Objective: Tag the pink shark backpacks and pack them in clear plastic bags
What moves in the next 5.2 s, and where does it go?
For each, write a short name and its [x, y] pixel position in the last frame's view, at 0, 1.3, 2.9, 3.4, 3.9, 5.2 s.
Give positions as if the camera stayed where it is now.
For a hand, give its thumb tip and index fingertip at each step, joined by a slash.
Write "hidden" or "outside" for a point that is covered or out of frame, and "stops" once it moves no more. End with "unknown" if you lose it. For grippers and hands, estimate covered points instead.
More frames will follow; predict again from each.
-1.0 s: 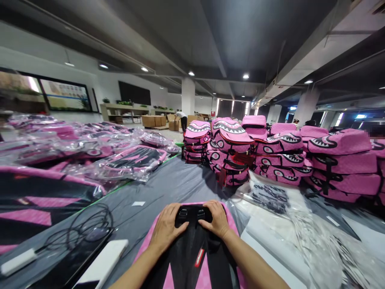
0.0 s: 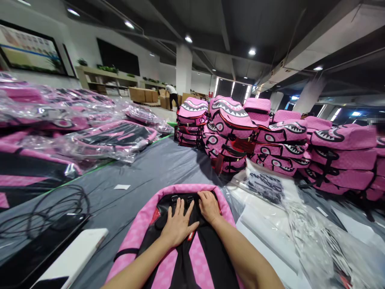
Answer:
pink and black shark backpack: [179, 253] [179, 262] [185, 261] [189, 233] hidden [185, 288]
clear plastic bag: hidden hidden hidden hidden [257, 193] [227, 238]
left hand: [198, 222]/[193, 204] [191, 213]/[197, 209] unknown
right hand: [200, 202]/[197, 195] [176, 262]/[179, 243] [197, 232]/[200, 216] [246, 197]/[246, 194] [249, 194]/[254, 197] [212, 282]/[220, 267]

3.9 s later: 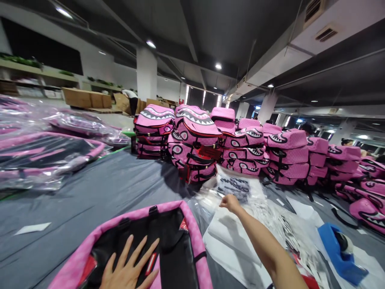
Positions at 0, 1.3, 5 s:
clear plastic bag: [226, 197] [190, 251] [137, 273]
right hand: [217, 200]/[222, 202] outside outside

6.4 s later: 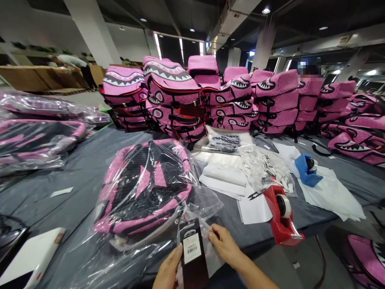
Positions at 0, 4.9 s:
clear plastic bag: [149, 201] [154, 217]
right hand: [204, 233]/[210, 242] [229, 200]/[229, 207]

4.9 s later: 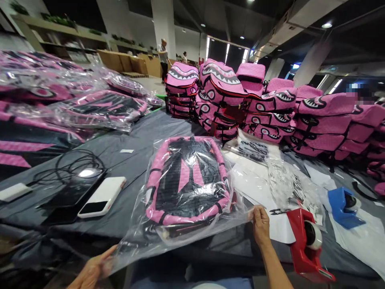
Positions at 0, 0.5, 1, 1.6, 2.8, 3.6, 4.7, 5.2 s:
clear plastic bag: [186, 197] [187, 192] stops
right hand: [256, 207]/[252, 214] [254, 201]/[250, 205] [255, 200]/[250, 203] [310, 235]/[310, 237] [263, 249]/[263, 262] [209, 208]/[211, 196] [312, 245]/[317, 248] [329, 263]/[330, 273]

